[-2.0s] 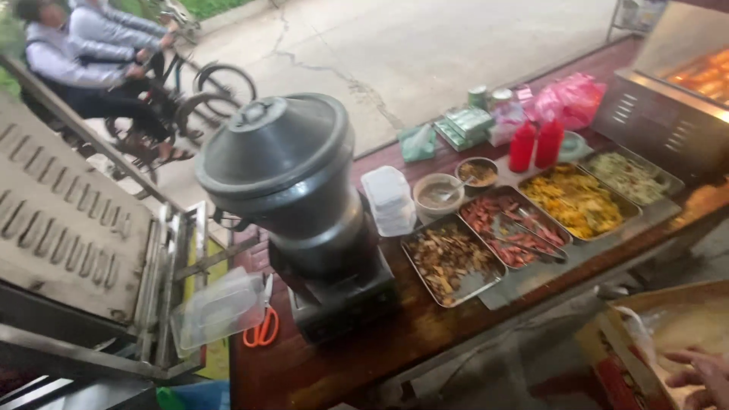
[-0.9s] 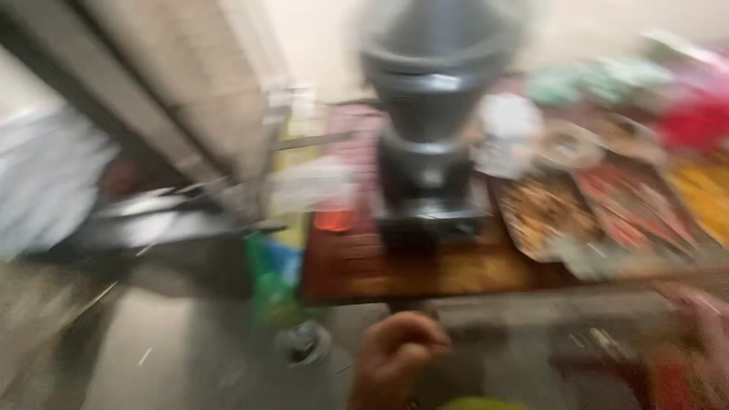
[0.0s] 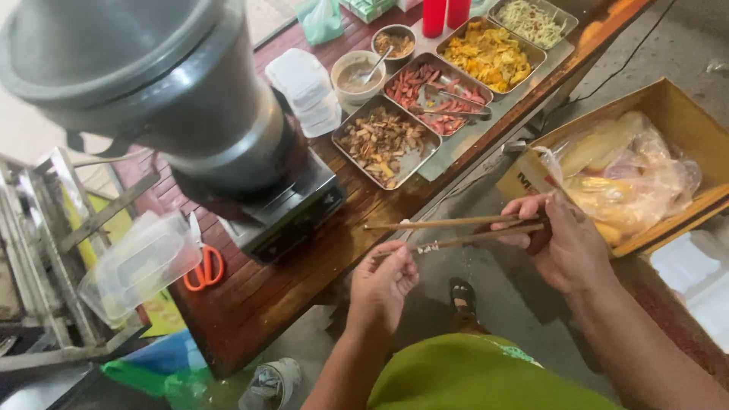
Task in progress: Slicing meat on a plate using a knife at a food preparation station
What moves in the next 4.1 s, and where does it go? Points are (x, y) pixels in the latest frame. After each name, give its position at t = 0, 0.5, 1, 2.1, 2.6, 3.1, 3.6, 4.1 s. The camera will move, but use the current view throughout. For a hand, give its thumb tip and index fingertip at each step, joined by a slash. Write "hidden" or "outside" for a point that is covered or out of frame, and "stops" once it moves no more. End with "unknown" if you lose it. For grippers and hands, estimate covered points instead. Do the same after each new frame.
pair of wooden chopsticks: (461, 231) (517, 105) (437, 152) (577, 29) (557, 6) (551, 40) (546, 30) (546, 30)
metal tongs with looped end: (453, 104) (453, 104) (453, 104) (453, 104) (453, 104) (453, 104) (453, 104) (426, 65)
left hand: (403, 253)/(403, 248) (405, 179)/(420, 177) (386, 189)/(386, 181) unknown
right hand: (555, 193)/(527, 217) (590, 81)/(573, 98) (488, 133)/(472, 148) (608, 41)/(603, 41) (609, 13)/(597, 21) (579, 41)/(579, 48) (468, 133)/(466, 107) (444, 69)/(441, 66)

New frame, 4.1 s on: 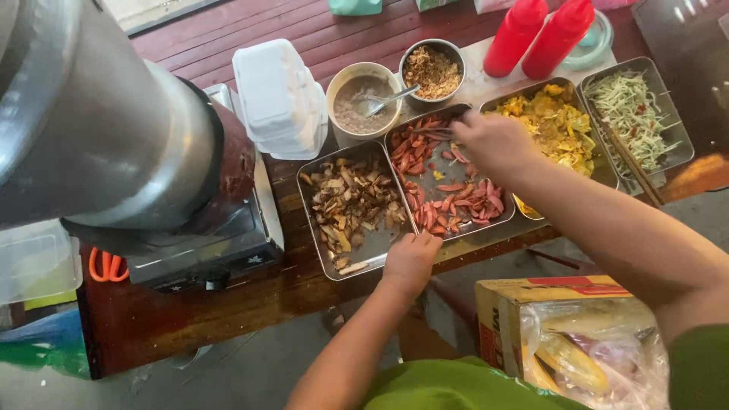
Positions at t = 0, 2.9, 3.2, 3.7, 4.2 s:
left hand: (430, 249)/(432, 251) outside outside outside outside
right hand: (467, 143)/(464, 138) (181, 348)/(161, 358) (117, 391)/(105, 402) outside outside

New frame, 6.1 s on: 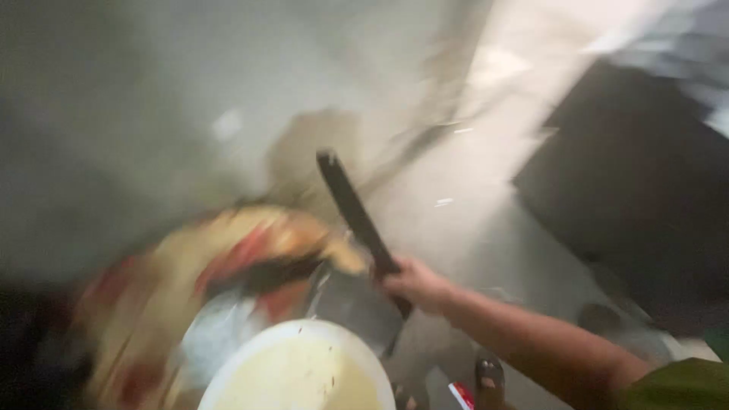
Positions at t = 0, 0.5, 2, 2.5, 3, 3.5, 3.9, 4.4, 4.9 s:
long black-handled knife: (364, 231) outside outside outside outside outside outside outside outside
right hand: (373, 287)/(371, 282) outside outside outside outside outside outside outside outside

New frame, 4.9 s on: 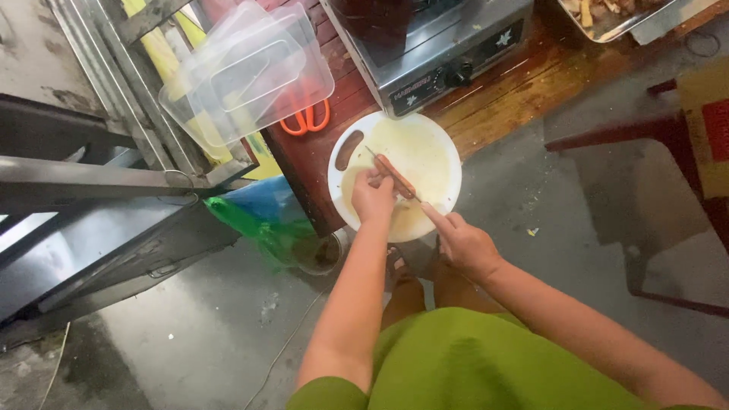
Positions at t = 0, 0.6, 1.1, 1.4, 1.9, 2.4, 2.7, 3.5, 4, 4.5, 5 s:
long black-handled knife: (412, 194) (447, 225) (441, 213) (419, 215) (420, 211) (420, 200) (419, 214) (425, 218) (404, 206) (423, 220) (418, 215)
reddish sausage: (394, 178) (396, 182) (382, 198) (384, 198) (382, 197) (385, 202) stops
left hand: (392, 183)/(380, 176) (385, 178)/(374, 172) (383, 204)/(385, 207) (385, 208)/(378, 191) stops
right hand: (443, 232)/(420, 207) (496, 278)/(477, 246) (473, 254)/(458, 225) (456, 253)/(433, 230) (458, 249)/(435, 226) (457, 239)/(437, 213) (454, 244)/(430, 221) (462, 254)/(441, 225) (440, 235)/(418, 212) (460, 250)/(437, 226) (458, 240)/(425, 233)

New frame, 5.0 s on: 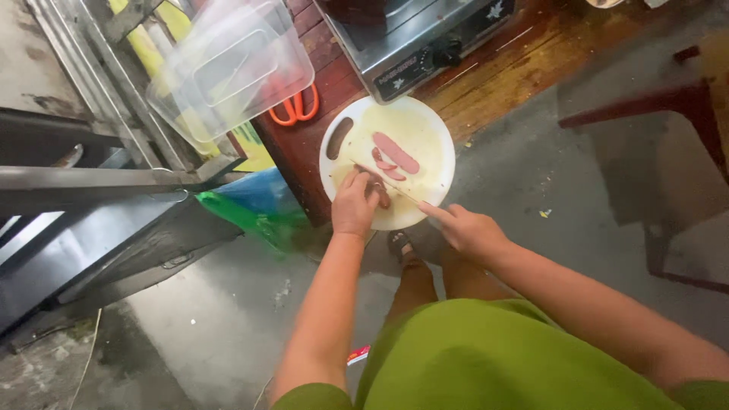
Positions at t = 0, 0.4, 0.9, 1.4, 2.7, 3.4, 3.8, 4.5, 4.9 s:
long black-handled knife: (408, 197) (427, 203) (426, 189) (411, 178) (409, 194) (403, 196) (402, 196) (379, 188) (383, 190)
left hand: (374, 190)/(368, 178) (376, 188)/(373, 179) (379, 173)/(378, 170) (367, 187)/(365, 180) (378, 194)/(373, 185) (374, 196)/(368, 188) (373, 196)/(370, 187) (383, 196)/(374, 194) (382, 198)/(375, 192)
right hand: (450, 221)/(415, 215) (458, 237)/(442, 206) (453, 224)/(445, 186) (441, 217)/(427, 185) (444, 218)/(425, 202) (444, 222)/(419, 206) (439, 219)/(416, 201) (413, 209)/(391, 194) (418, 215)/(396, 198)

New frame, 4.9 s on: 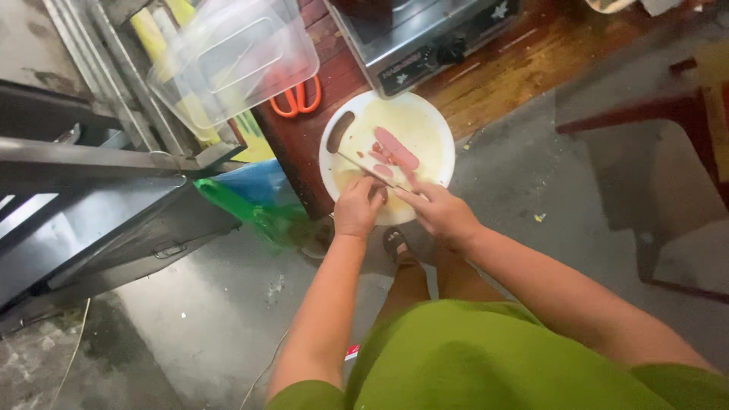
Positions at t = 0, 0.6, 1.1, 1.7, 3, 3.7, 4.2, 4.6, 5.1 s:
long black-handled knife: (385, 182) (407, 198) (403, 185) (387, 189) (392, 189) (408, 197) (397, 173) (391, 192) (399, 197)
reddish sausage: (378, 191) (377, 190) (377, 191) (377, 188) (369, 182) (369, 179) (367, 181) stops
right hand: (419, 209)/(398, 191) (443, 228)/(424, 209) (441, 212)/(421, 195) (426, 216)/(401, 202) (431, 223)/(410, 201) (442, 232)/(426, 211) (431, 214)/(415, 191) (427, 224)/(407, 206) (434, 234)/(417, 213)

